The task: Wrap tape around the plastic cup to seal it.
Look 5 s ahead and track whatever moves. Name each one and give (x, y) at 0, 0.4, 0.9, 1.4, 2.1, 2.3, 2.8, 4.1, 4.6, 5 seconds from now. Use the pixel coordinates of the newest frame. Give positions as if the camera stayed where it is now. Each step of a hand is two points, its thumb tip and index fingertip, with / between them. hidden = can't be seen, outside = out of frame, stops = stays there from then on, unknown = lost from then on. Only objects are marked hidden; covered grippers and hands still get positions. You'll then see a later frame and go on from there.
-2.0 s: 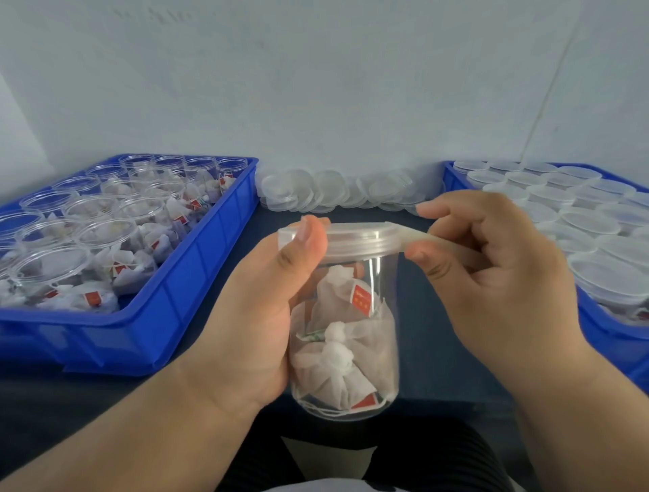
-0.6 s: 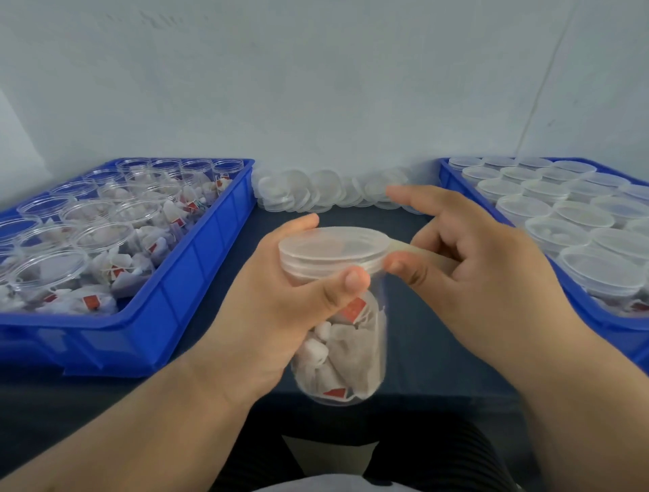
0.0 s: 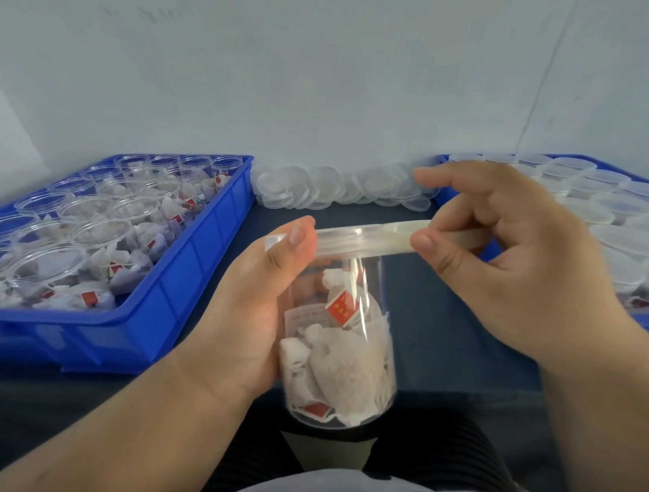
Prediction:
clear plastic cup of tea bags: (337, 327) (340, 323) (323, 315) (337, 327) (328, 312) (320, 315) (335, 310) (353, 223) (348, 234) (333, 256)
roll of clear tape: (446, 237) (439, 237) (417, 259) (439, 246) (413, 258) (410, 265) (426, 237) (450, 156) (438, 176) (424, 195)
left hand: (321, 240)/(344, 238) (325, 240)/(341, 224) (351, 260)/(319, 215) (331, 255)/(350, 248) (354, 269)/(320, 214) (341, 257)/(306, 216) (334, 254)/(319, 216) (357, 148)/(373, 162) (362, 154)/(369, 170) (353, 174)/(345, 188)
right hand: (423, 231)/(425, 171) (398, 226)/(397, 165) (383, 247)/(384, 191) (408, 241)/(397, 178) (370, 247)/(382, 192) (387, 255)/(379, 186) (387, 235)/(392, 173) (422, 147)/(424, 94) (403, 161)/(408, 123) (419, 180)/(407, 128)

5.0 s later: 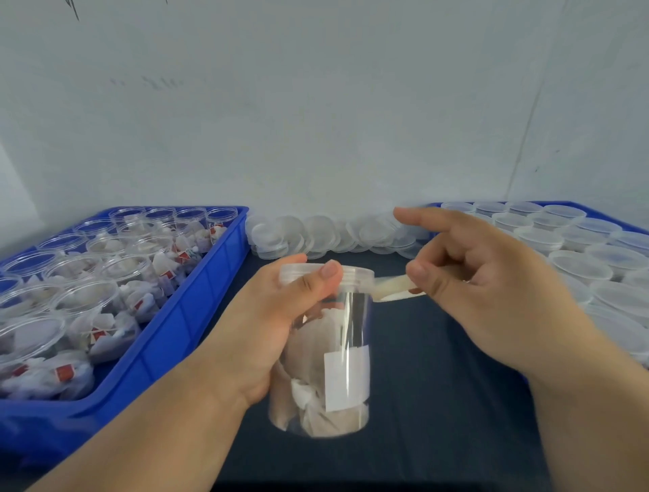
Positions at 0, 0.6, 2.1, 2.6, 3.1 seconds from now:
clear plastic cup of tea bags: (323, 350) (332, 363) (318, 376) (315, 378) (304, 369)
roll of clear tape: (418, 283) (414, 283) (398, 344) (404, 325) (378, 308)
left hand: (342, 270)/(336, 266) (332, 285)/(343, 278) (372, 353)/(308, 233) (357, 346)/(299, 243) (345, 342)/(309, 287)
right hand: (411, 267)/(397, 215) (386, 277)/(369, 221) (369, 321)/(378, 314) (379, 322)/(369, 322) (354, 301)/(354, 305)

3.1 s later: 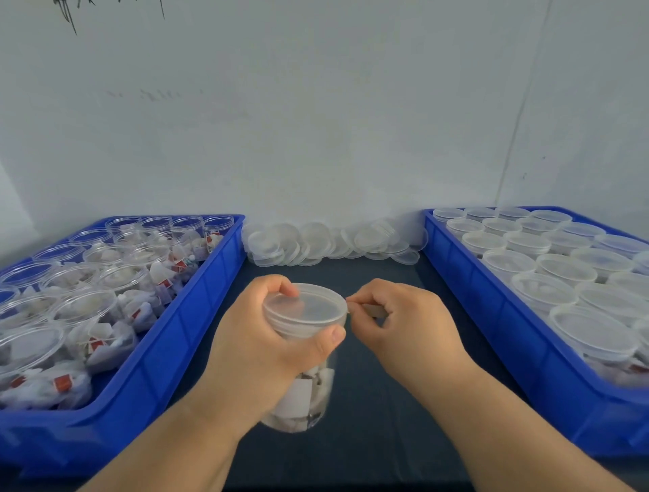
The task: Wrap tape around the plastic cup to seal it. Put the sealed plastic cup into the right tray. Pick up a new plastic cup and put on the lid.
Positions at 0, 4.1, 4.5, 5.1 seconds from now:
clear plastic cup of tea bags: (303, 370) (451, 191) stops

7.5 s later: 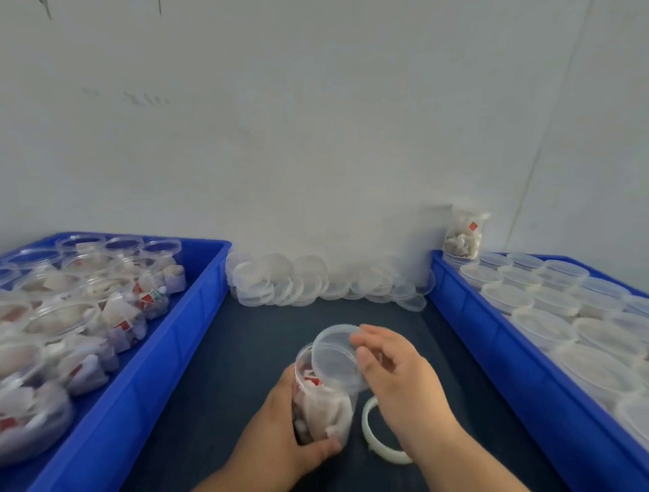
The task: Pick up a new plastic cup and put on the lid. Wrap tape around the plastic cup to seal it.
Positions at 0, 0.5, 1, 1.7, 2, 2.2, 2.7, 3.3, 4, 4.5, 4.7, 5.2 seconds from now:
translucent round plastic lid: (343, 358) (324, 376) (322, 377) (319, 379) (322, 380) (324, 379) (323, 379) (325, 379) (329, 381) (328, 383) (327, 377) (334, 372)
left hand: (342, 448)/(316, 355) (345, 454)/(318, 373) (338, 450)/(283, 356) (335, 450)/(284, 359) (335, 449)/(286, 355) (335, 450)/(287, 356) (335, 451)/(291, 358) (338, 453)/(290, 352) (342, 457)/(312, 362) (341, 459)/(304, 357) (339, 456)/(295, 357) (342, 457)/(316, 369)
right hand: (354, 349)/(347, 342) (310, 403)/(310, 369) (317, 407)/(306, 370) (297, 411)/(292, 364) (304, 420)/(309, 346) (313, 410)/(304, 378) (301, 420)/(301, 367) (305, 411)/(318, 336) (336, 414)/(299, 386) (336, 418)/(291, 355) (303, 412)/(305, 336) (348, 425)/(339, 318)

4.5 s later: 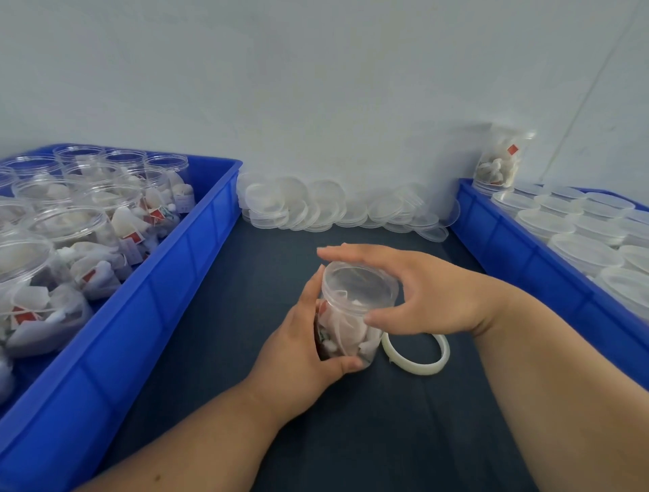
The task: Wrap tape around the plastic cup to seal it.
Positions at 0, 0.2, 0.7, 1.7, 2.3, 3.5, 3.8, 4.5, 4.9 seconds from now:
roll of clear tape: (415, 346) (415, 346) (415, 346) hidden (424, 335) (421, 343) (419, 342) (459, 298) (466, 304)
clear plastic cup of tea bags: (351, 323) (351, 322) (352, 321) (350, 332) (353, 335) (369, 329) (369, 329) (380, 359) (391, 369)
translucent round plastic lid: (360, 285) (357, 282) (360, 283) (357, 297) (360, 294) (362, 292) (362, 292) (375, 281) (388, 288)
left hand: (364, 365)/(328, 267) (362, 363)/(319, 265) (365, 364)/(340, 281) (374, 384)/(348, 304) (379, 351)/(304, 250) (387, 393)/(376, 393) (361, 351)/(358, 338) (421, 358)/(359, 261) (449, 372)/(378, 269)
right hand: (366, 321)/(318, 257) (331, 314)/(330, 244) (379, 329)/(371, 224) (317, 329)/(337, 244) (410, 344)/(417, 353) (409, 364)/(382, 332) (403, 352)/(400, 354) (431, 320)/(421, 328) (437, 317)/(429, 325)

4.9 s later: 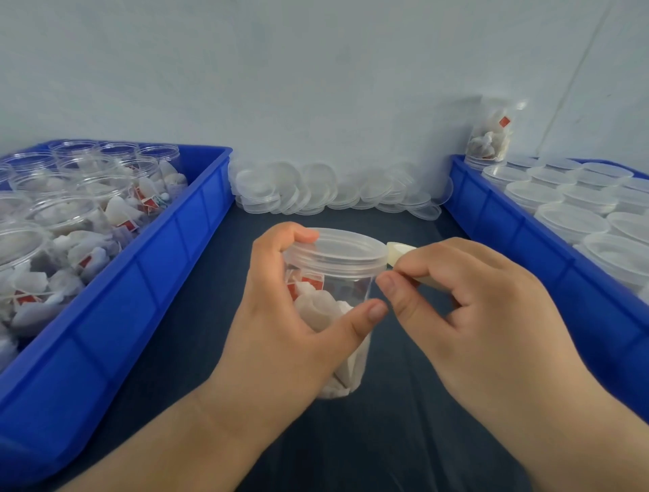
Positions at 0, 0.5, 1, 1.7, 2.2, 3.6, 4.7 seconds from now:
roll of clear tape: (418, 264) (429, 270) (428, 270) (439, 303) (457, 280) (468, 278) (462, 293)
clear plastic cup of tea bags: (331, 320) (338, 333) (340, 332) (337, 356) (345, 363) (354, 369) (351, 362)
translucent round plastic lid: (336, 249) (337, 253) (344, 254) (338, 278) (341, 273) (347, 271) (345, 277)
left hand: (395, 325)/(327, 232) (385, 308)/(325, 233) (403, 320)/(332, 233) (380, 323)/(327, 263) (349, 302)/(326, 265) (349, 271)/(376, 276) (375, 304)/(349, 258)
right hand: (387, 276)/(387, 287) (400, 268)/(398, 288) (397, 266)/(393, 283) (415, 296)/(389, 258) (416, 277)/(420, 233) (444, 270)/(435, 224) (417, 280)/(403, 231)

